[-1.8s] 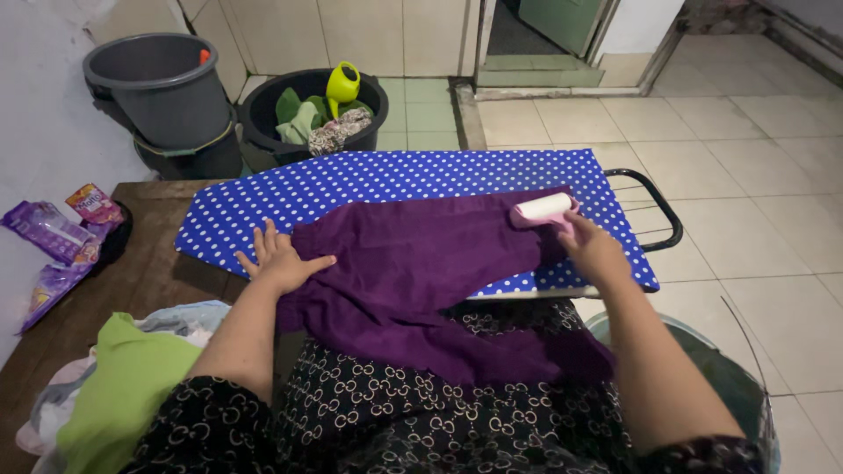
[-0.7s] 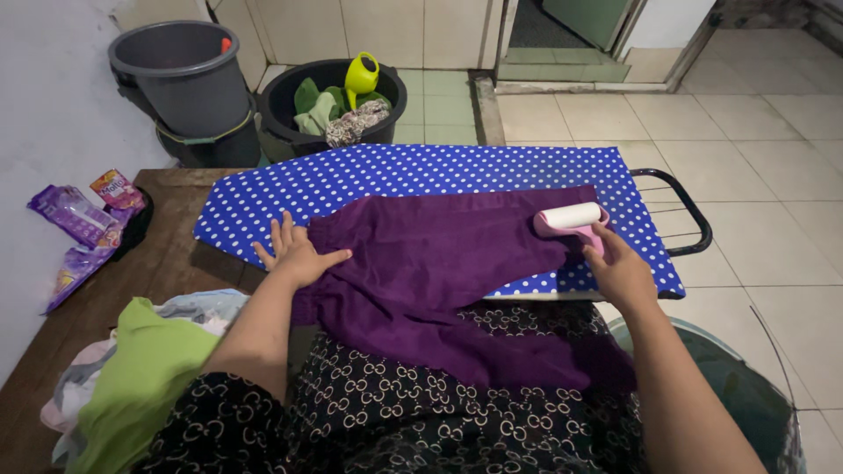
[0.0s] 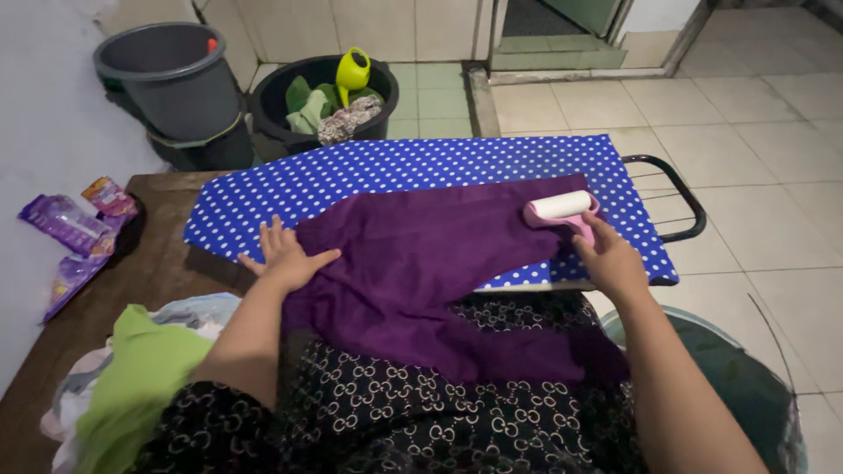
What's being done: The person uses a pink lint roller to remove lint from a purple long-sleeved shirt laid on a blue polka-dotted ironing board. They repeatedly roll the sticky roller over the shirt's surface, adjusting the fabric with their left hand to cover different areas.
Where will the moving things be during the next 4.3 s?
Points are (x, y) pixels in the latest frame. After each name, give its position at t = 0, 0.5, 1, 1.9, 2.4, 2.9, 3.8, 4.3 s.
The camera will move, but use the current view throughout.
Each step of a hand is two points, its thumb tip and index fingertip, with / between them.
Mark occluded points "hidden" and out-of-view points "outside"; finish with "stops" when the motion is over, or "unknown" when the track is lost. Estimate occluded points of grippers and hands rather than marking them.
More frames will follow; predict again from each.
pink lint roller: (562, 209) (561, 210) (564, 210) (558, 200) (570, 237) (467, 217) stops
right hand: (574, 241)/(587, 215) (575, 244)/(588, 218) (575, 244)/(588, 216) (578, 219)/(585, 199) (593, 239)/(606, 231) (488, 232)/(492, 211) (493, 242)/(498, 215) (492, 243)/(499, 213)

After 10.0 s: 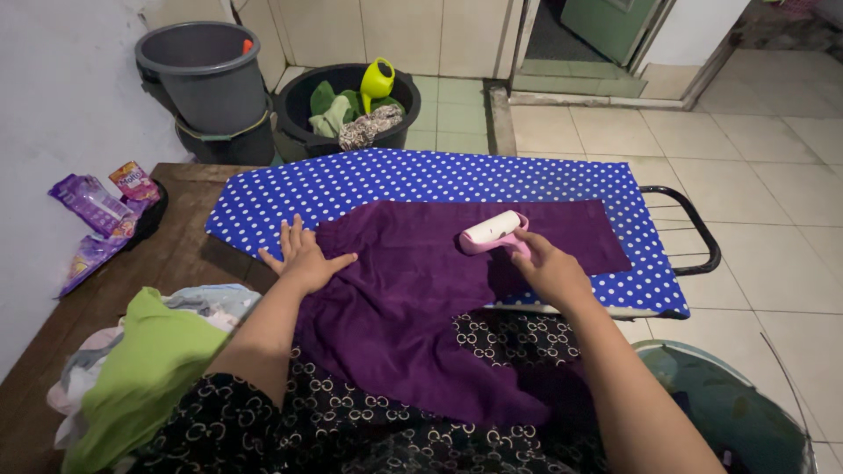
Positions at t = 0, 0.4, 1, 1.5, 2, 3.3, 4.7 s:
pink lint roller: (494, 233) (492, 234) (523, 243) (525, 241) (400, 253) (437, 234) (526, 213)
left hand: (354, 262)/(307, 233) (355, 262)/(306, 232) (355, 262)/(307, 233) (354, 262)/(308, 234) (322, 234)/(309, 230) (329, 240)/(305, 230) (331, 243)/(311, 234)
right hand: (513, 256)/(521, 231) (511, 258)/(519, 232) (541, 266)/(546, 246) (538, 257)/(548, 241) (431, 269)/(421, 245) (453, 248)/(458, 234) (539, 230)/(546, 212)

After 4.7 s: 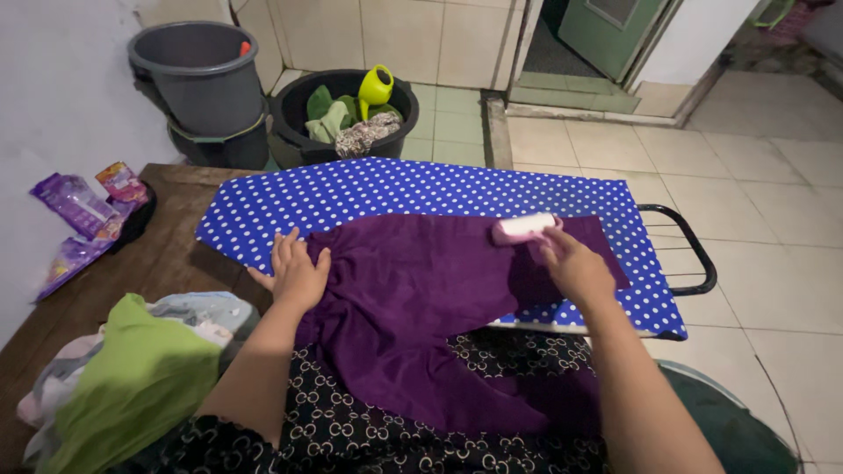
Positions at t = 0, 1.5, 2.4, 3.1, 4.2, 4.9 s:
pink lint roller: (527, 229) (530, 227) (566, 233) (564, 233) (582, 264) (574, 270)
right hand: (540, 248)/(547, 229) (539, 249)/(549, 229) (578, 256)/(586, 239) (571, 253)/(581, 236) (594, 292)/(605, 272) (594, 301)/(605, 279)

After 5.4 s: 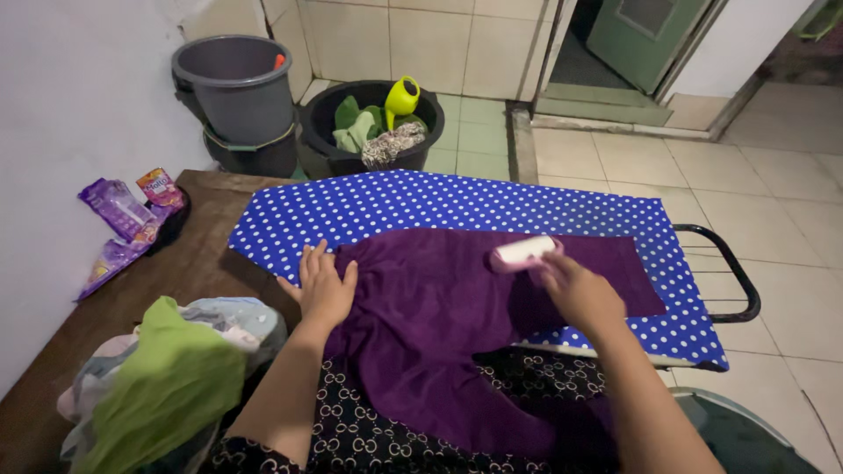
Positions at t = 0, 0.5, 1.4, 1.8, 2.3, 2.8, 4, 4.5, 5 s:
pink lint roller: (526, 254) (597, 223) (564, 367) (570, 331) (660, 187) (682, 263) (632, 302) (632, 294) (618, 252)
purple garment: (439, 317) (438, 321) (455, 370) (462, 358) (505, 175) (492, 241) (479, 241) stops
left hand: (353, 265)/(334, 257) (352, 279)/(334, 279) (365, 362)/(346, 358) (385, 335)/(365, 322) (392, 208)/(391, 188) (383, 240)/(377, 245) (372, 247)/(377, 236) stops
right hand: (540, 273)/(547, 256) (612, 260)/(631, 246) (604, 435)/(597, 397) (623, 398)/(616, 364) (675, 235)/(688, 228) (682, 318)/(699, 313) (637, 325)/(646, 310) (638, 319)/(648, 304) (628, 268)/(634, 255)

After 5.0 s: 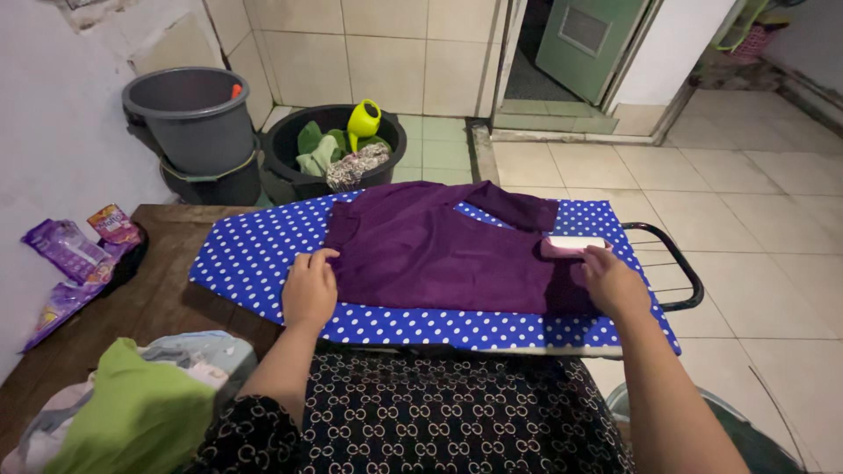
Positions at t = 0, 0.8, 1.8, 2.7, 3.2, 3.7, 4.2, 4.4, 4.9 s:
pink lint roller: (574, 248) (576, 254) (535, 299) (520, 272) (533, 288) (431, 225) (475, 278) (424, 244) (461, 282)
left hand: (328, 264)/(334, 253) (336, 265)/(333, 251) (328, 264)/(328, 252) (329, 266)/(328, 254) (322, 267)/(328, 249) (329, 262)/(322, 255) (315, 254)/(315, 247) stops
right hand: (584, 262)/(589, 250) (584, 270)/(589, 260) (547, 322)/(554, 302) (531, 294)/(539, 276) (549, 307)/(553, 289) (444, 243)/(447, 225) (497, 299)/(493, 274) (443, 262)/(442, 242) (479, 288)/(481, 274)

